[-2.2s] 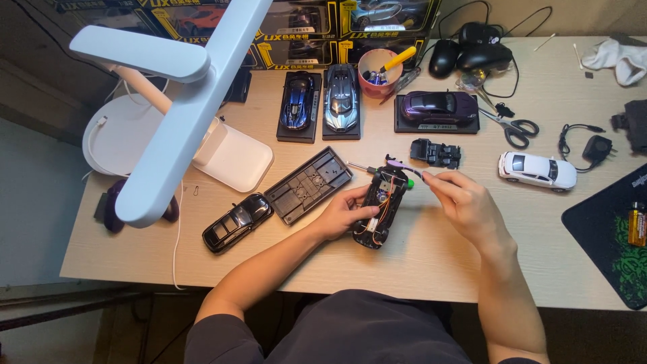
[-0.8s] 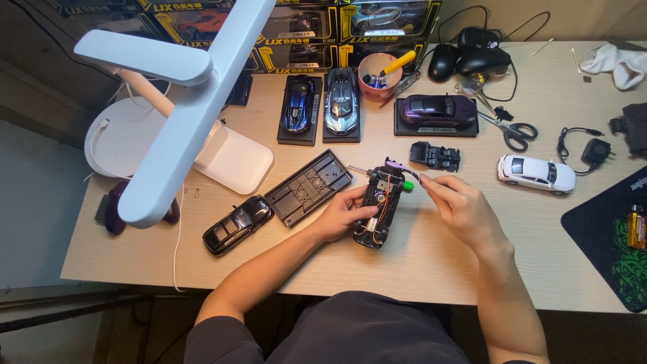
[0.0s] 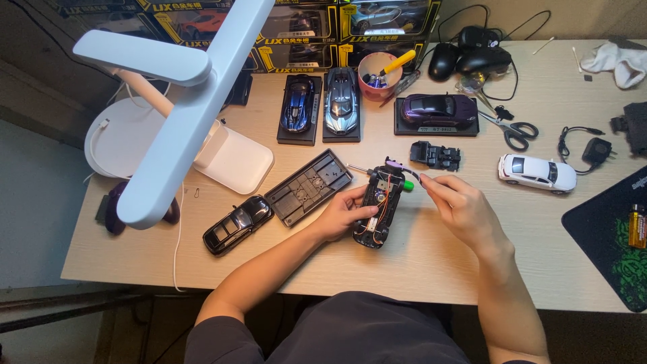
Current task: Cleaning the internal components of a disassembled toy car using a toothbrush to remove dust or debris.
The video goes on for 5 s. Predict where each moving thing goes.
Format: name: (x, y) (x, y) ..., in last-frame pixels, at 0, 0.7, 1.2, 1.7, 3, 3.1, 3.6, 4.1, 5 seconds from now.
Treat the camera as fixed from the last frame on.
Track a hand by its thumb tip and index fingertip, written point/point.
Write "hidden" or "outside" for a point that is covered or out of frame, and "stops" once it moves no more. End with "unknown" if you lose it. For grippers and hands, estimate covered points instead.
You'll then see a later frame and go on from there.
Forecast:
purple toothbrush: (419, 177) (419, 177) (420, 178) (419, 176) (417, 192) (417, 193) (419, 186) (436, 173) (430, 174)
toy car chassis with wires: (378, 206) (378, 206) (378, 206) (364, 184) (373, 192) (372, 193) (375, 193) (379, 224) (376, 225)
left hand: (380, 209)/(381, 181) (379, 209)/(382, 182) (380, 209)/(381, 181) (360, 185)/(360, 166) (366, 192)/(368, 171) (366, 191)/(367, 171) (366, 192)/(368, 171) (381, 251)/(388, 200) (379, 248)/(368, 203)
right hand: (429, 189)/(418, 179) (429, 189)/(417, 179) (430, 188)/(419, 178) (427, 188)/(418, 177) (429, 200)/(416, 193) (427, 200)/(414, 193) (431, 195)/(419, 186) (445, 186)/(437, 172) (438, 185)/(430, 172)

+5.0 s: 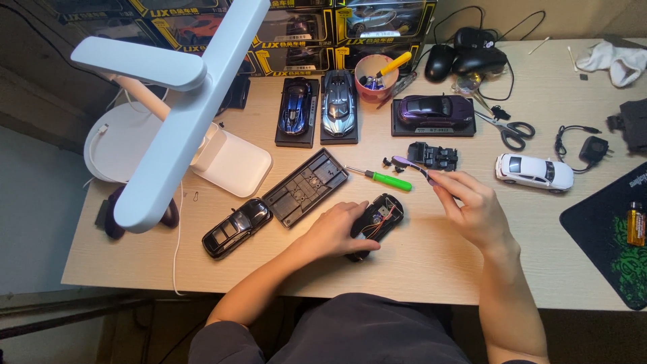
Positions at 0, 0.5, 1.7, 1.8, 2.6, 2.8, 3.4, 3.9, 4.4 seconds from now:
purple toothbrush: (427, 174) (423, 176) (420, 176) (420, 175) (422, 176) (421, 177) (446, 154) (456, 140) (465, 139)
black toy car body shell: (237, 227) (237, 227) (236, 227) (236, 228) (228, 220) (255, 210) (346, 150) (361, 132) (356, 138)
left hand: (377, 248)/(366, 204) (373, 250)/(369, 206) (241, 247)/(221, 210) (242, 248)/(223, 211) (239, 233)/(228, 197) (251, 220)/(259, 196) (328, 127)/(362, 138) (341, 109)/(381, 123) (337, 116)/(373, 124)
right hand: (435, 185)/(426, 172) (431, 184)/(421, 173) (430, 186)/(420, 174) (431, 186)/(421, 174) (430, 191)/(424, 173) (431, 190)/(423, 174) (454, 165)/(450, 149) (466, 158)/(466, 137) (474, 159)/(475, 139)

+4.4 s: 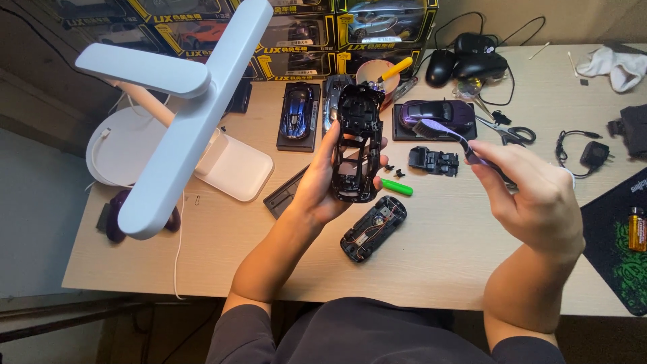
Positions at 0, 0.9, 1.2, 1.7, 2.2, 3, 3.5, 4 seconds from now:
purple toothbrush: (466, 146) (465, 148) (464, 147) (464, 148) (449, 157) stops
black toy car body shell: (357, 144) (371, 153) stops
left hand: (339, 122)/(374, 130) (356, 130)/(390, 144) (356, 131)/(392, 145) (357, 132)/(391, 143) (357, 130)/(389, 144) (358, 132)/(392, 144) (359, 132)/(395, 146) (360, 134)/(395, 149)
right hand: (475, 165)/(476, 145) (471, 163)/(471, 146) (472, 162)/(470, 145) (472, 163)/(471, 145) (460, 172)/(453, 153) stops

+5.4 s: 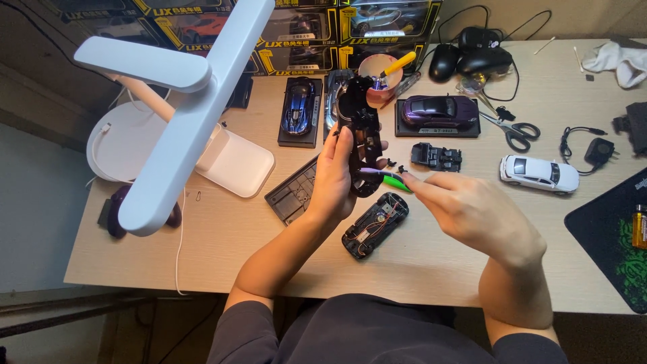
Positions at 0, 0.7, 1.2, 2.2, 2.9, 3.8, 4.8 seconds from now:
purple toothbrush: (404, 180) (396, 190) (407, 183) (406, 181) (411, 180) stops
black toy car body shell: (361, 136) (349, 130) (349, 131) (367, 142) stops
left hand: (347, 130)/(363, 129) (331, 126)/(352, 132) (332, 129)/(349, 134) (376, 154)/(355, 110) (375, 147)/(357, 109) (380, 155)/(361, 112) (374, 150)/(360, 111)
right hand: (422, 196)/(400, 178) (417, 204)/(399, 190) (430, 193)/(410, 181) (415, 203)/(408, 180) (422, 204)/(415, 182) stops

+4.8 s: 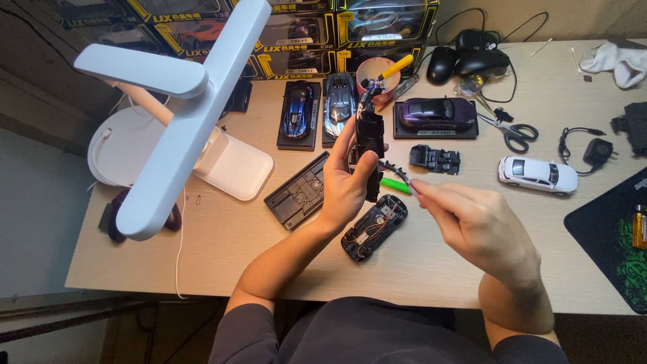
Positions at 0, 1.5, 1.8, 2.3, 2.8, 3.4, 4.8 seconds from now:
purple toothbrush: (409, 183) (441, 150) (442, 144) (433, 153) (455, 134) (451, 147) (429, 169)
black toy car body shell: (368, 145) (383, 159) (381, 162) (383, 166) (380, 163) (376, 161) (373, 156)
left hand: (371, 153)/(357, 114) (369, 136)/(405, 155) (367, 136)/(410, 163) (368, 138)/(414, 161) (364, 136)/(412, 162) (361, 135)/(406, 154) (361, 134)/(395, 149)
right hand: (420, 204)/(411, 181) (454, 165)/(449, 153) (451, 159)/(448, 145) (440, 175)/(437, 157) (456, 151)/(459, 139) (458, 166)/(459, 158) (442, 190)/(433, 172)

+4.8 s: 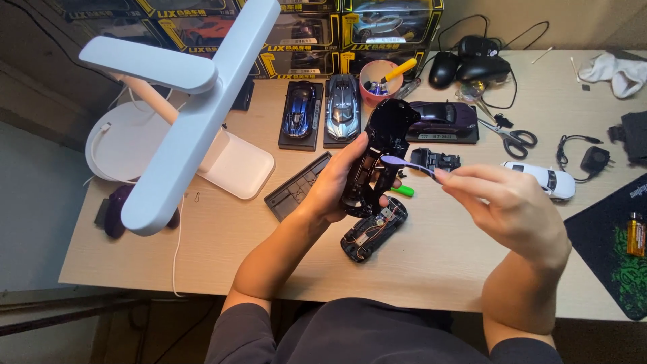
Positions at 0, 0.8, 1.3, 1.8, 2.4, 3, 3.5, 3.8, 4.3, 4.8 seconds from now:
purple toothbrush: (433, 173) (416, 190) (419, 182) (420, 182) (404, 196) (395, 196) (404, 184) (381, 199) (389, 191) (384, 196)
black toy car body shell: (377, 158) (375, 155) (377, 157) (380, 160) (371, 150) (350, 137) (339, 136) stops
left hand: (366, 136)/(399, 152) (361, 133)/(391, 144) (366, 134)/(394, 145) (371, 136)/(399, 148) (358, 130)/(383, 136) (331, 125)/(359, 120) (320, 137)/(347, 121) (315, 133)/(347, 117) (315, 134)/(347, 118) (319, 135)/(345, 114)
right hand: (445, 194)/(437, 175) (435, 204)/(421, 190) (433, 199)/(425, 185) (437, 201)/(426, 185) (425, 204)/(407, 193) (409, 206)/(398, 206) (420, 193)/(412, 193) (392, 212)/(383, 212) (401, 199)/(390, 197) (400, 206)/(381, 199)

